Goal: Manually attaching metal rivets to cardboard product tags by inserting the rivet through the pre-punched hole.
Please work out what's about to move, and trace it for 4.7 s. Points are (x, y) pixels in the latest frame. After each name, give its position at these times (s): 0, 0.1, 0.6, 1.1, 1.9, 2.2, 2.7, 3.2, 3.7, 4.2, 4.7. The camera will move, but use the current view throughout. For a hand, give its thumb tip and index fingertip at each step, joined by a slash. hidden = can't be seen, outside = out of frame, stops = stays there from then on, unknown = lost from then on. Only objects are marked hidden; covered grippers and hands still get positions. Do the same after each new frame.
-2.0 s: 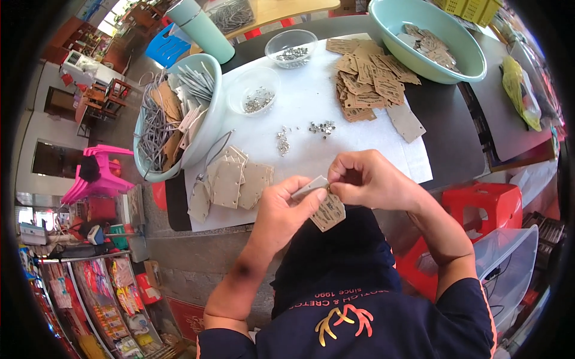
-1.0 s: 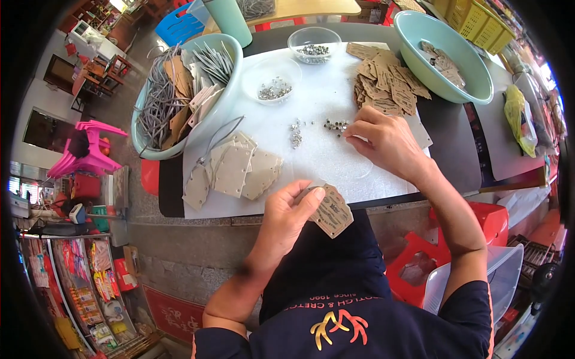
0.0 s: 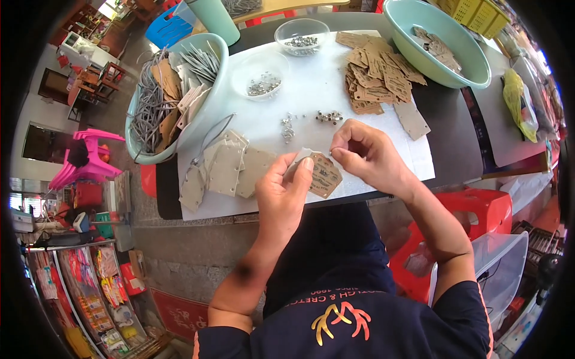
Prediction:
brown printed cardboard tag with grey backing: (321, 174) (324, 173) (316, 168) (317, 167) (312, 173) (310, 174) (305, 174) (308, 170) (312, 162) (297, 163) (295, 168)
small silver rivet cap: (330, 151) (328, 152) (322, 152) (322, 152) hidden hidden hidden (310, 151) (312, 139) (299, 142) (292, 147)
left hand: (309, 162)/(311, 154) (313, 159)/(313, 152) (316, 158)/(314, 151) (316, 160)/(316, 152) (316, 169)/(311, 157) (315, 172)/(309, 164) (315, 174)/(308, 166) (305, 158)/(304, 150) (306, 157)/(311, 144) (311, 166)/(313, 150) (305, 167)/(306, 152)
right hand: (336, 153)/(340, 152) (330, 157)/(334, 156) (327, 160)/(333, 153) (326, 159)/(333, 154) (325, 167)/(326, 160) (324, 171)/(324, 165) (324, 174)/(329, 169) (324, 164)/(322, 150) (335, 162)/(329, 166) (325, 170)/(320, 168) (323, 175)/(318, 174)

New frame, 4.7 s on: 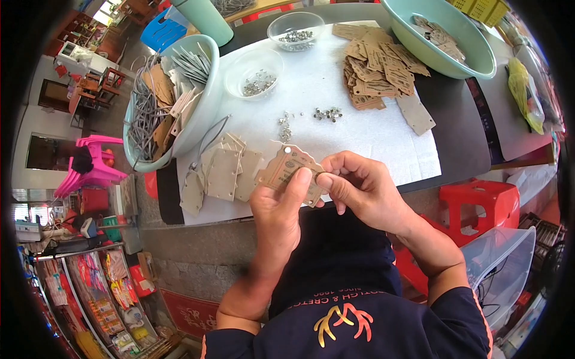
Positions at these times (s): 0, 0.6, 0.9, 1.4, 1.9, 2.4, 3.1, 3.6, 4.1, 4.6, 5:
brown printed cardboard tag with grey backing: (291, 172) (281, 194) (282, 192) (281, 184) (307, 169) (312, 164) (312, 161) (311, 159) (312, 158) (314, 162) (313, 162)
small silver rivet cap: (287, 150) (275, 176) (279, 174) (276, 163) (303, 146) (307, 138) (310, 136) (311, 134) (316, 137) (320, 139) (320, 139)
left hand: (301, 171)/(302, 155) (287, 197)/(291, 182) (289, 195)/(293, 180) (287, 186)/(291, 169) (310, 170)/(320, 157) (314, 162)/(325, 149) (314, 161)/(327, 152) (311, 159)/(322, 148) (313, 158)/(327, 148) (322, 163)/(331, 153) (322, 162)/(329, 152)
right hand: (321, 179)/(316, 176) (322, 116)/(320, 112) (308, 109)/(311, 106) (322, 136)/(326, 132) (335, 160)/(328, 159) (337, 152)/(327, 150) (338, 155)/(331, 154) (338, 157)/(333, 152) (337, 155)/(329, 148) (340, 158)/(334, 146) (344, 158)/(331, 136)

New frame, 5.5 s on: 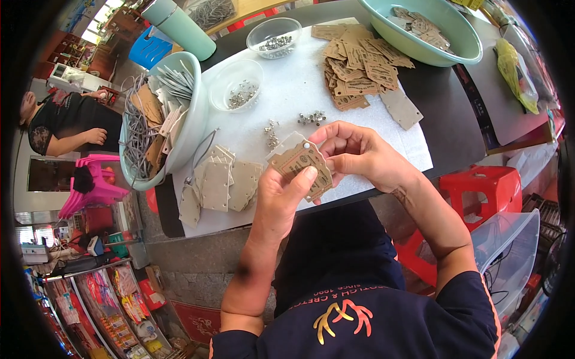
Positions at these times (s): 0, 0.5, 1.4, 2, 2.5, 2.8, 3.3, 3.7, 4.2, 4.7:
brown printed cardboard tag with grey backing: (301, 165) (300, 165) (296, 166) (291, 162) (294, 162) (295, 163) (296, 168) (287, 189) stops
small silver rivet cap: (306, 145) (307, 147) (304, 147) (297, 143) (298, 143) (300, 144) (302, 152) (294, 163) (284, 176) (285, 175)
left hand: (310, 169)/(317, 152) (310, 171)/(314, 152) (309, 170)/(311, 152) (302, 165)/(306, 150) (306, 164)/(307, 150) (307, 165)/(309, 151) (308, 169)/(308, 155) (302, 193)/(305, 180) (292, 197)/(294, 181) (294, 197)/(294, 181)
right hand: (326, 163)/(310, 141) (327, 162)/(307, 144) (322, 160)/(307, 143) (320, 162)/(308, 136) (324, 164)/(309, 133) (324, 164)/(310, 129) (321, 161)/(310, 124) (321, 186)/(309, 148) (338, 114)/(336, 110) (325, 124)/(330, 120)

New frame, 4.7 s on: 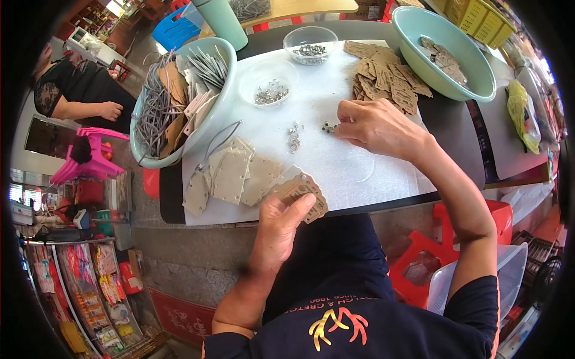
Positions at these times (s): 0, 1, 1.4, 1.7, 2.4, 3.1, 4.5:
brown printed cardboard tag with grey backing: (300, 193) (301, 184) (302, 179) (306, 176) (304, 176) (305, 165) (308, 166)
small silver rivet cap: (305, 177) (302, 165) (303, 160) (308, 158) (307, 157) (315, 151) (319, 154)
small silver rivet cap: hidden (349, 158) hidden hidden hidden (330, 165) (329, 166)
left hand: (310, 199)/(312, 184) (308, 187)/(311, 171) (310, 181)/(311, 165) (314, 180)/(315, 164) (312, 178)/(314, 163) (320, 169)/(320, 155) (324, 171)/(324, 155)
right hand: (349, 136)/(354, 133) (364, 154)/(360, 148) (358, 165)/(363, 162) (361, 161)/(366, 157) (363, 160)/(368, 157) (336, 172)/(338, 168) (338, 166)/(339, 164)

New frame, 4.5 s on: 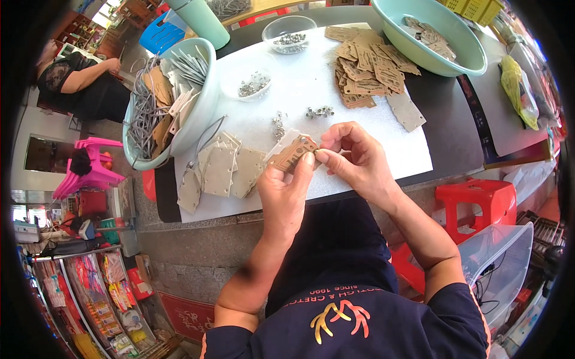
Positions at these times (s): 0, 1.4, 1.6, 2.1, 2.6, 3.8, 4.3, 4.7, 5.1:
brown printed cardboard tag with grey backing: (292, 153) (305, 158) (303, 154) (301, 157) (303, 156) (291, 152) (296, 155) (295, 153) (283, 150)
small silver rivet cap: (303, 140) (324, 147) (321, 144) (319, 147) (322, 146) (307, 144) (314, 146) (312, 145) (287, 131)
small silver rivet cap: (314, 152) hidden hidden hidden hidden (313, 157) (310, 153) (307, 150) (304, 147)
left hand: (309, 157)/(308, 141) (315, 164)/(314, 153) (315, 161)/(315, 151) (315, 166)/(315, 154) (318, 165)/(314, 154) (307, 160)/(309, 146) (311, 164)/(313, 150) (309, 163)/(311, 149) (296, 154)/(292, 136)
right hand: (323, 151)/(325, 149) (325, 162)/(326, 157) (325, 159)/(326, 154) (326, 161)/(326, 159) (325, 163)/(325, 159) (320, 163)/(321, 157) (322, 164)/(324, 159) (323, 167)/(325, 159) (316, 164)/(320, 165)

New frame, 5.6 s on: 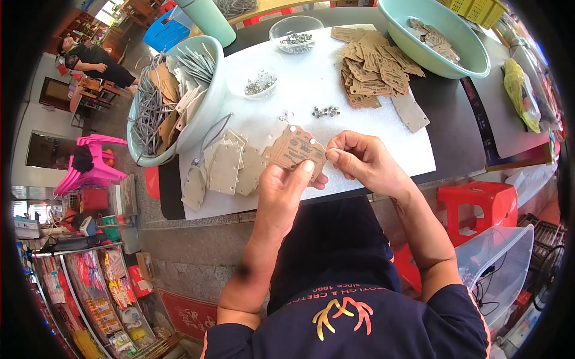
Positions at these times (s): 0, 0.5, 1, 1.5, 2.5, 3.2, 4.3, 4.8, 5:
brown printed cardboard tag with grey backing: (295, 153) (285, 174) (270, 186) (269, 181) (275, 146) (278, 144) (280, 142) (287, 144) (264, 156)
small silver rivet cap: (293, 128) (284, 156) (266, 172) (265, 164) (265, 125) (268, 122) (273, 123) hidden hidden
small silver rivet cap: (313, 141) (302, 169) (286, 180) (285, 174) (288, 132) (291, 130) (294, 130) hidden hidden
left hand: (308, 163)/(312, 146) (296, 187)/(299, 164) (283, 199)/(282, 179) (285, 194)/(284, 172) (288, 154)/(289, 136) (291, 152)/(294, 133) (295, 151)/(294, 131) (299, 152)/(296, 138) (288, 162)/(285, 149)
right hand: (329, 153)/(330, 162) (331, 173)/(330, 169) (298, 106)/(303, 105) (303, 110)/(307, 108) (307, 145)/(307, 150) (313, 147)/(309, 157) (313, 143)/(309, 155) (321, 145)/(313, 152) (295, 154)/(290, 162)

